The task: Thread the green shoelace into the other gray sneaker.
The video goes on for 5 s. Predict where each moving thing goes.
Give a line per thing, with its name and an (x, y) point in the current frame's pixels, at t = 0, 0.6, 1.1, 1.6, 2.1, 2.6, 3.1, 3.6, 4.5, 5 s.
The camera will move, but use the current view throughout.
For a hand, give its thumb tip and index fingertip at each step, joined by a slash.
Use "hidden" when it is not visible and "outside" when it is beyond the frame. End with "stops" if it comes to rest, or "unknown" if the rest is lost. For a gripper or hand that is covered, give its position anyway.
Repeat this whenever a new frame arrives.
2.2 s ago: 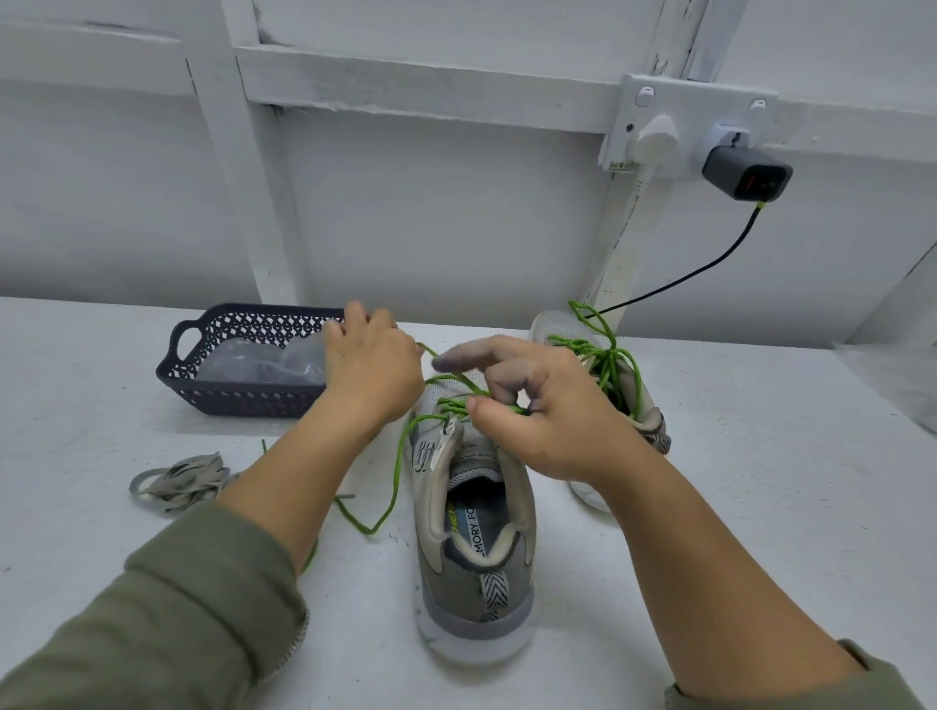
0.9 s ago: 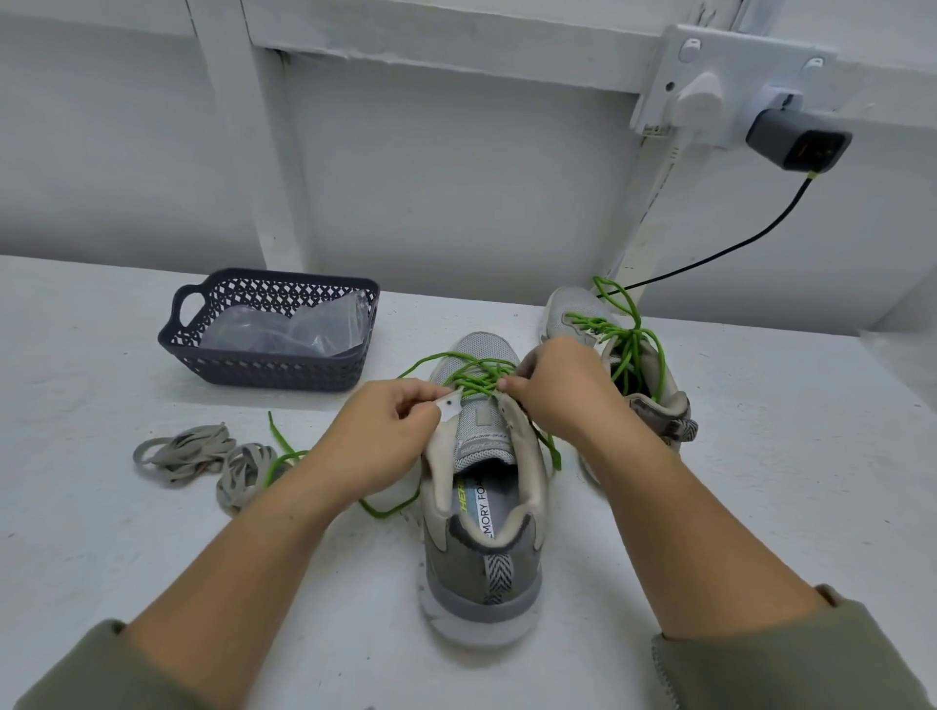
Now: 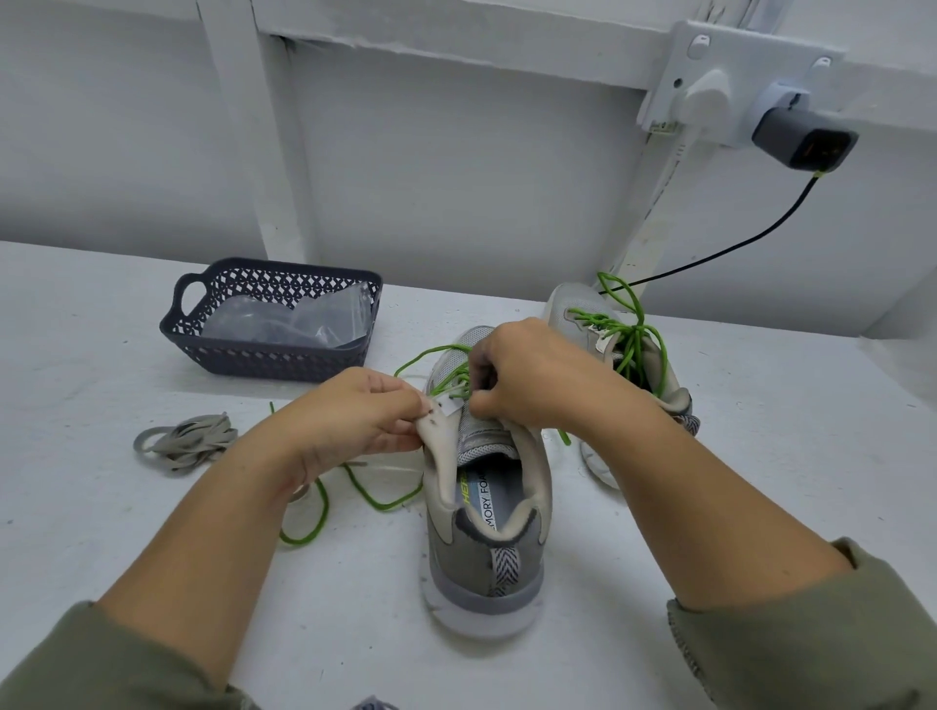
green shoelace: (452, 379) (459, 372) (483, 374) (477, 374) (463, 376) (473, 378) (466, 377) (469, 377) (479, 379) (483, 380)
left hand: (426, 409)/(439, 419) (441, 392)/(450, 393) (442, 390)/(463, 387) (420, 387)/(427, 388) (322, 388)/(325, 372) (424, 392)/(414, 388) (402, 389)/(400, 391) (379, 414)/(368, 401) (411, 398)/(406, 381) (442, 392)/(457, 378)
right hand: (476, 394)/(480, 398) (470, 376)/(467, 382) (522, 383)/(502, 385) (527, 387)/(495, 377) (530, 395)/(487, 381) (518, 392)/(480, 356) (518, 393)/(489, 337) (517, 393)/(499, 359) stops

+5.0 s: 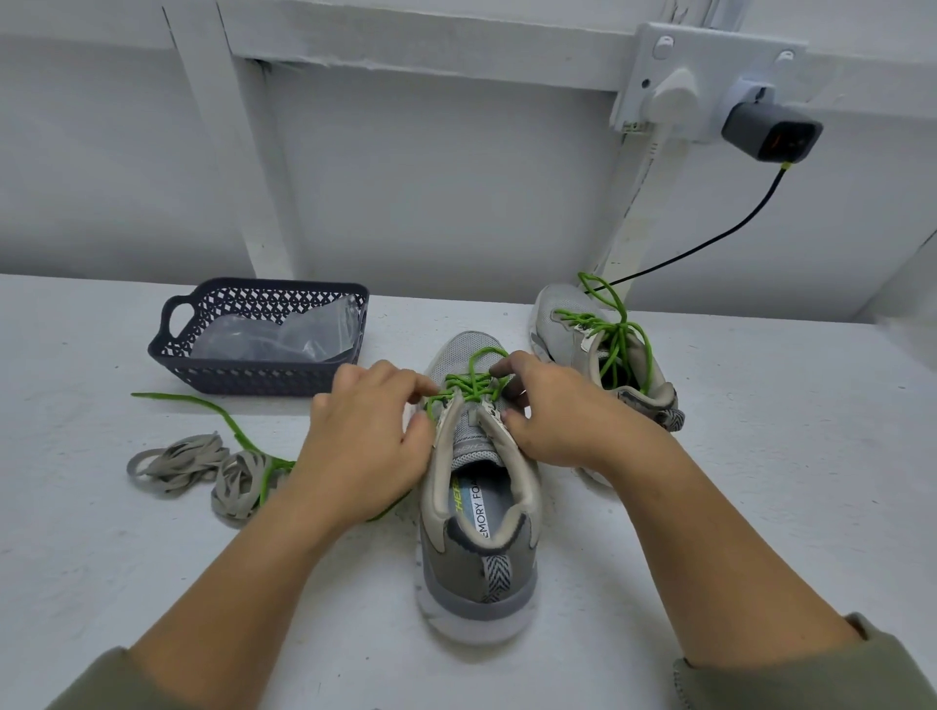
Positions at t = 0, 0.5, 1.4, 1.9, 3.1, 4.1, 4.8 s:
left hand: (428, 399)/(444, 384) (390, 376)/(409, 402) (426, 396)/(422, 425) (435, 415)/(435, 422) (465, 352)/(471, 348) (446, 350)/(451, 316) (461, 359)/(467, 362)
right hand: (501, 402)/(489, 363) (501, 403)/(489, 364) (503, 405)/(492, 365) (503, 406)/(494, 370) (464, 325)/(474, 357) (475, 328)/(503, 377) (487, 355)/(478, 386)

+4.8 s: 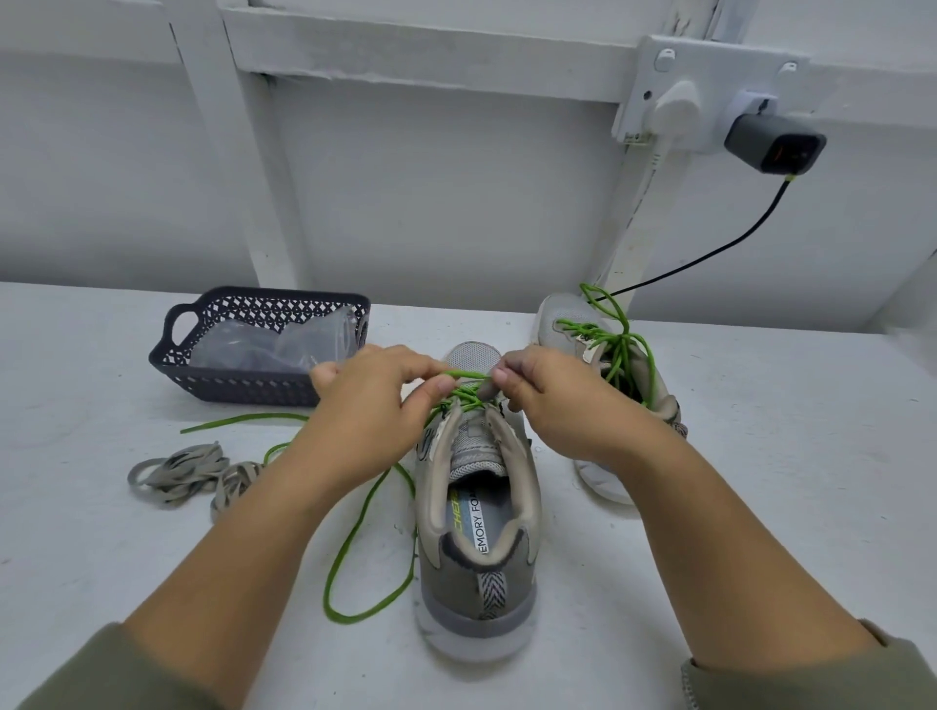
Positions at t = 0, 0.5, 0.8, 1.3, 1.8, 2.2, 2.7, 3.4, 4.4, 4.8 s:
green shoelace: (466, 392) (478, 396) (484, 395) (495, 390) (496, 388) (479, 398) stops
left hand: (461, 372)/(467, 375) (465, 392)/(468, 391) (468, 387)/(468, 400) (495, 403)/(481, 411) (507, 394)/(498, 407) (464, 399)/(462, 400) (480, 420)/(476, 392) (469, 420)/(472, 398) (455, 412)/(471, 398) (455, 414)/(470, 399)
right hand: (487, 367)/(477, 399) (478, 417)/(508, 417) (515, 414)/(518, 435) (520, 417)/(521, 440) (519, 402)/(506, 408) (551, 419)/(546, 432) (557, 428)/(551, 445) (591, 461)/(579, 465) (538, 422)/(525, 429) (547, 421)/(534, 433)

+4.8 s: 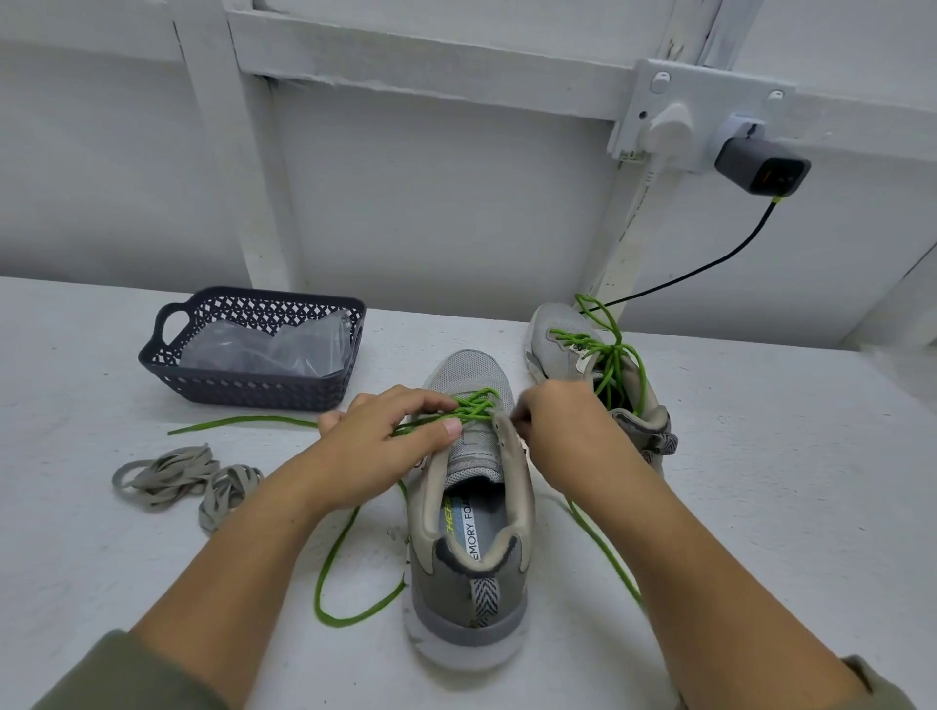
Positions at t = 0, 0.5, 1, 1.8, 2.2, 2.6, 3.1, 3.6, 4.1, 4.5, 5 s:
green shoelace: (471, 405) (472, 406) (472, 405) (479, 393) (487, 396) (476, 397) (448, 398) (468, 398) (450, 404) stops
left hand: (454, 419)/(466, 405) (455, 421)/(467, 405) (464, 423)/(462, 401) (525, 385)/(530, 377) (525, 352)/(523, 353) (479, 343)/(477, 354) (435, 320)/(439, 331) (462, 423)/(432, 433) (427, 440)/(436, 456) (424, 444)/(431, 445) (423, 423)/(431, 427)
right hand: (541, 428)/(528, 440) (562, 450)/(556, 458) (524, 419)/(505, 413) (508, 361)/(534, 392) (531, 336)/(554, 381) (519, 342)/(534, 381) (453, 384)/(486, 429) (503, 352)/(483, 329) (458, 405)/(458, 395) (439, 416)/(439, 410) (436, 418)/(440, 413)

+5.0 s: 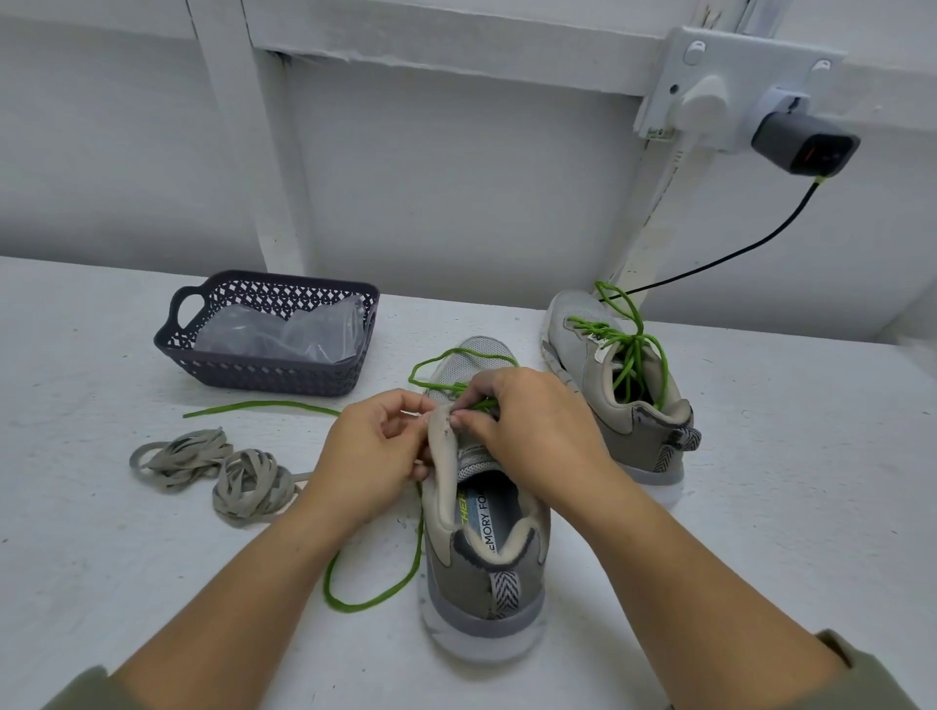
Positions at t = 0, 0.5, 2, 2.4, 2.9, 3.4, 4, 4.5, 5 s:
green shoelace: (460, 388) (474, 393) (479, 396) stops
left hand: (435, 412)/(444, 416) (364, 420)/(357, 388) (401, 433)/(402, 433) (419, 425)/(424, 436) (418, 411)/(405, 427) (452, 367)/(472, 386) (462, 360)/(466, 341) (471, 350)/(474, 354) (377, 335)/(378, 349)
right hand: (448, 407)/(453, 402) (478, 399)/(515, 379) (520, 399)/(538, 403) (523, 399)/(541, 399) (525, 399)/(546, 403) (484, 397)/(484, 345) (483, 332)/(497, 375) (491, 321)/(520, 376) (503, 318)/(513, 377)

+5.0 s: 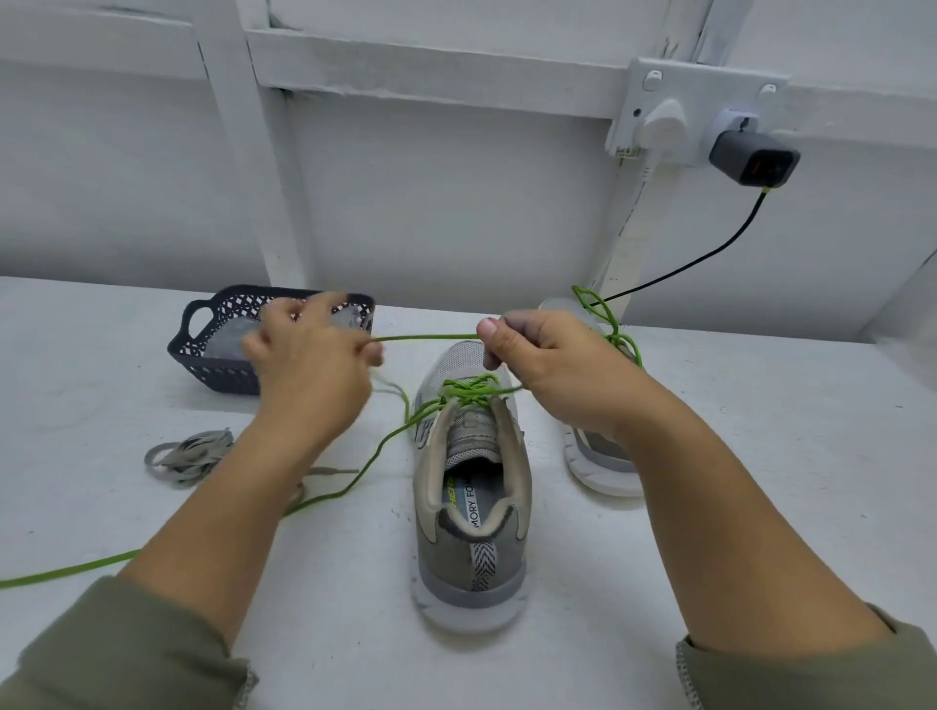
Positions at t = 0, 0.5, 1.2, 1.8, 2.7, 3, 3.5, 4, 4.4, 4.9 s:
green shoelace: (466, 389) (466, 388) (476, 387) (491, 395) (478, 398) (481, 386) (479, 395) stops
left hand: (371, 339)/(372, 352) (393, 337)/(402, 361) (467, 379)/(465, 389) (489, 404)/(485, 403) (495, 398)/(496, 379) (484, 395)/(479, 401) (494, 403)/(474, 375) (463, 398)/(453, 401) (467, 402)/(455, 410) (475, 411)/(465, 415)
right hand: (480, 318)/(491, 371) (491, 327)/(485, 367) (486, 408)/(514, 379) (511, 414)/(513, 434) (528, 401)/(524, 413) (513, 407)/(511, 409) (545, 396)/(546, 394) (540, 413)/(535, 426) (548, 426)/(543, 445) (556, 444)/(550, 452)

